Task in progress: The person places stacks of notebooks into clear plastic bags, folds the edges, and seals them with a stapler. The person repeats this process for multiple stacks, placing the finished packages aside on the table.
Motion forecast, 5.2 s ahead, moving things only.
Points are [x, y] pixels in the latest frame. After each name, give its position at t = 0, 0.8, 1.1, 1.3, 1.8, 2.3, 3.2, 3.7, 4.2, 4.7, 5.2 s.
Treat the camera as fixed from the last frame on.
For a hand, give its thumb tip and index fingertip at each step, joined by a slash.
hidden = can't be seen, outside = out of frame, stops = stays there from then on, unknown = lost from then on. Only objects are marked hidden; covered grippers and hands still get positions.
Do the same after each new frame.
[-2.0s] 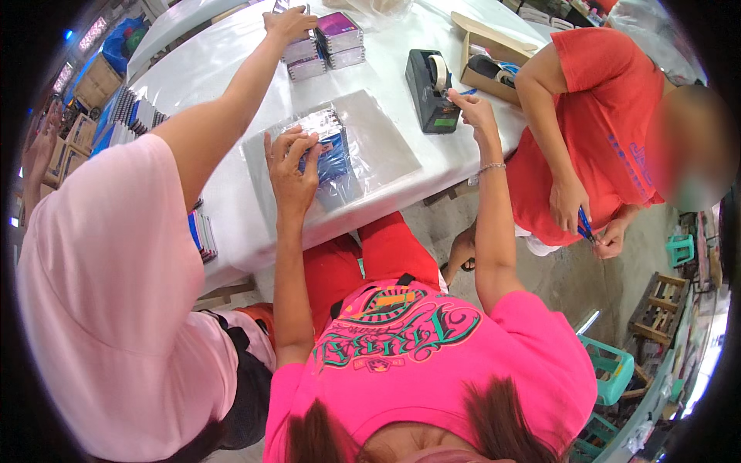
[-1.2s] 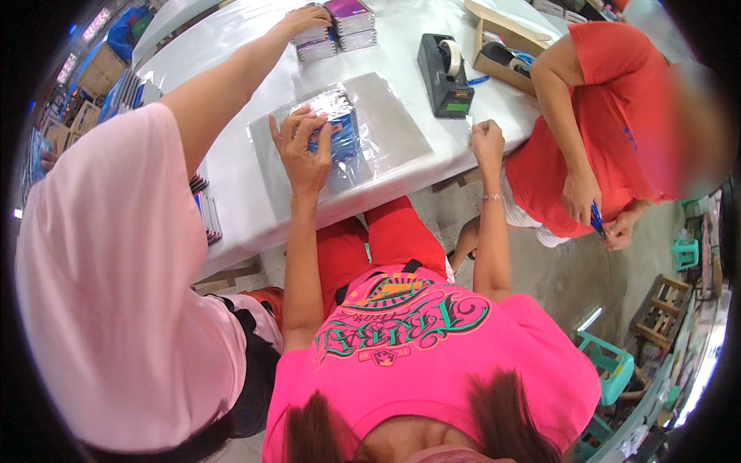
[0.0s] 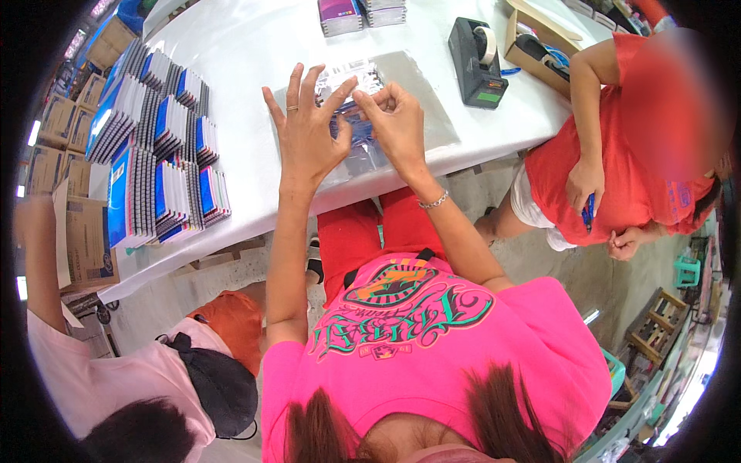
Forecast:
plastic-wrapped stack of blue notebooks: [351, 102] [360, 77] [348, 102] [349, 106] [352, 111] [352, 111] [349, 113] [352, 109] stops
left hand: [338, 118]/[355, 79] [355, 74]/[310, 31] [348, 132]/[306, 98] [362, 131]/[310, 73] [325, 35]/[312, 19] [255, 85]/[239, 69] [342, 99]/[337, 92] [334, 74]/[317, 51] [335, 87]/[341, 79] [352, 111]/[350, 91] [352, 110]/[354, 95]
right hand: [357, 94]/[370, 108] [360, 135]/[353, 114] [364, 124]/[357, 61] [376, 130]/[373, 60] [367, 26]/[366, 12] [404, 60]/[411, 33] [361, 93]/[366, 88] [360, 83]/[349, 66] [362, 93]/[352, 80] [359, 109]/[352, 82] [508, 68]/[498, 76]

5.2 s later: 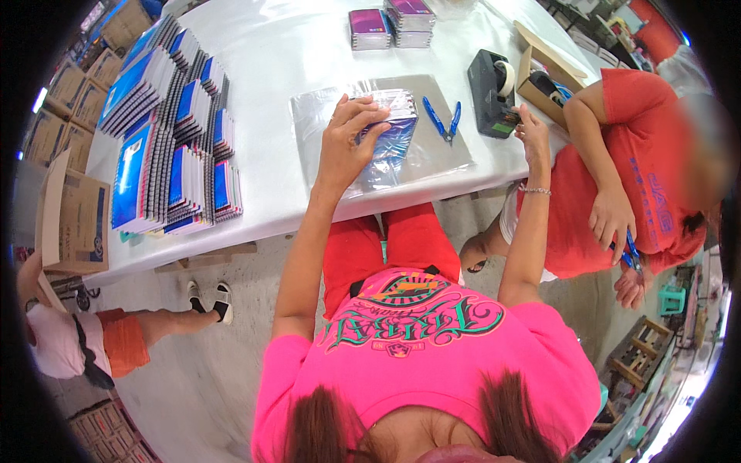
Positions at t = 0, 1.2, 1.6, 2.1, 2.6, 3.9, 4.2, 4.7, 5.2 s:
left hand: [384, 125]/[388, 112] [392, 126]/[394, 114] [390, 127]/[395, 112] [391, 129]/[401, 106] [388, 127]/[395, 101] [375, 130]/[367, 107] [376, 131]/[369, 107] [377, 139]/[385, 104] [384, 136]/[370, 87]
right hand: [521, 103]/[510, 110] [416, 93]/[424, 112] [405, 111]/[418, 130] [409, 123]/[419, 137] [443, 140]/[456, 159] [453, 116]/[447, 125] [390, 104]/[394, 117] [383, 116]/[391, 131] [399, 133]/[422, 126]

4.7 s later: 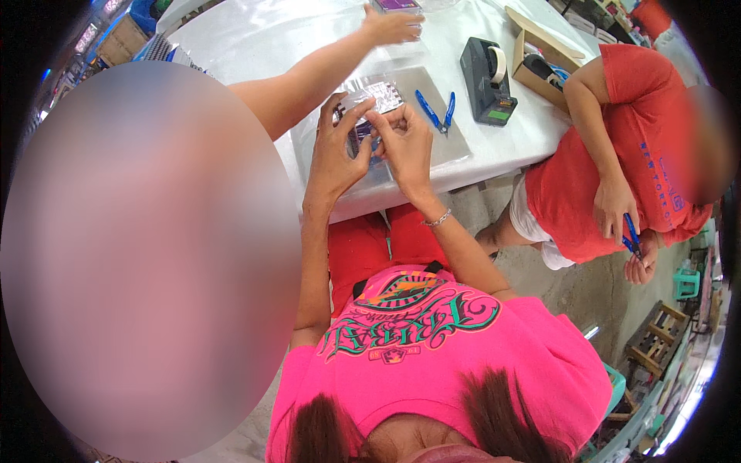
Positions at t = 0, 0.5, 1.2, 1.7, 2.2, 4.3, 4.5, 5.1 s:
plastic-wrapped stack of blue notebooks: [370, 116] [375, 119] [370, 125] [358, 127] [119, 340] hidden hidden hidden
stack of blue spiral notebooks: hidden hidden hidden hidden hidden [121, 103] [204, 106] [368, 118]
left hand: [368, 137]/[372, 102] [374, 134]/[355, 86] [386, 126]/[362, 82] [363, 143]/[342, 87] [142, 379]/[88, 368] [84, 136]/[97, 122] [159, 118]/[150, 92] [371, 130]/[337, 96]
right hand: [371, 114]/[381, 127] [390, 129]/[413, 120] [386, 132]/[389, 95] [434, 114]/[428, 98] [461, 125]/[456, 115] [148, 94]/[154, 68] [259, 109]/[235, 71] [385, 139]/[384, 97]

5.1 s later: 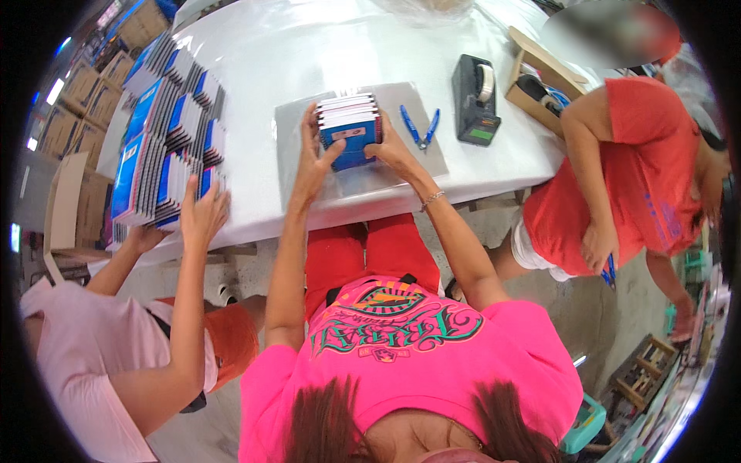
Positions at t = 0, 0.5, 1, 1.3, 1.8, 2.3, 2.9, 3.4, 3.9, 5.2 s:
blue-handled cutting pliers: [421, 130] [421, 130] [421, 130] [421, 130] [421, 130] [421, 130] [421, 130] [419, 122] [431, 100] [409, 128]
left hand: [348, 141]/[322, 105] [350, 147]/[323, 117] [353, 155]/[322, 115] [351, 135]/[328, 112] [347, 126]/[344, 128] [346, 125]/[342, 133] [373, 147]/[373, 138] [434, 165]/[428, 161] [421, 150]/[416, 152] [421, 153]/[399, 123]
right hand: [366, 151]/[370, 110] [369, 151]/[367, 109] [366, 157]/[369, 108] [367, 141]/[374, 107] [363, 129]/[362, 131] [363, 130]/[366, 128] [421, 128]/[436, 113] [424, 135]/[432, 129] [439, 117]/[441, 117] [407, 123]/[417, 109]

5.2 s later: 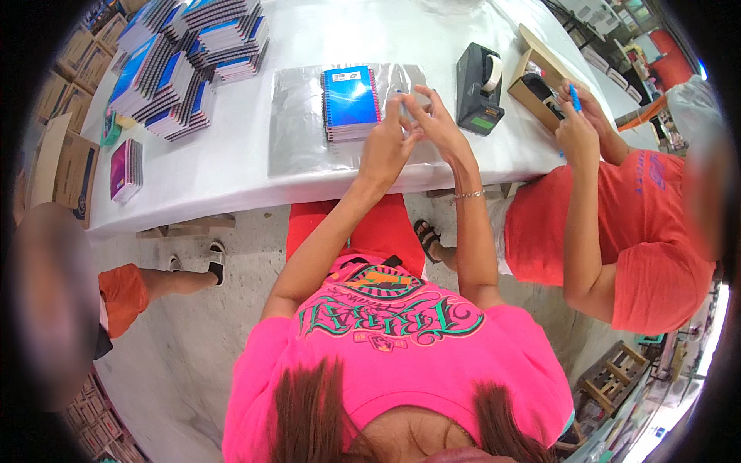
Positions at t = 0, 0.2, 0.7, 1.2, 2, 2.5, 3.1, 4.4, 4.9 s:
left hand: [421, 134]/[403, 101] [407, 163]/[391, 146] [382, 149]/[409, 155] [317, 159]/[340, 158] [286, 131]/[265, 134] [301, 110]/[267, 96] [310, 93]/[313, 101] [310, 78]/[305, 86] [334, 73]/[330, 77]
right hand: [410, 103]/[420, 91] [413, 122]/[426, 93] [422, 135]/[434, 95] [436, 126]/[441, 104] [431, 124]/[438, 101] [416, 108]/[437, 80] [414, 95]/[418, 97] [401, 78]/[408, 90] [372, 77]/[374, 88]

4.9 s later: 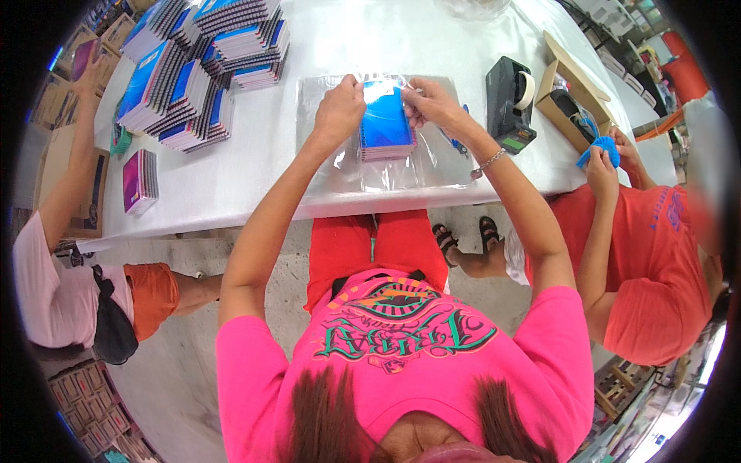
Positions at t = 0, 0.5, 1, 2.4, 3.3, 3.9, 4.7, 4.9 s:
left hand: [360, 85]/[355, 88] [374, 96]/[365, 99] [369, 127]/[374, 97] [388, 142]/[380, 90] [377, 125]/[368, 100] [377, 124]/[367, 101] [382, 127]/[371, 98] [375, 124]/[371, 101]
right hand: [400, 90]/[402, 101] [386, 100]/[393, 99] [398, 94]/[397, 103] [398, 124]/[386, 93] [538, 123]/[528, 132] [538, 133]/[534, 135] [378, 108]/[388, 108] [372, 112]/[387, 111]

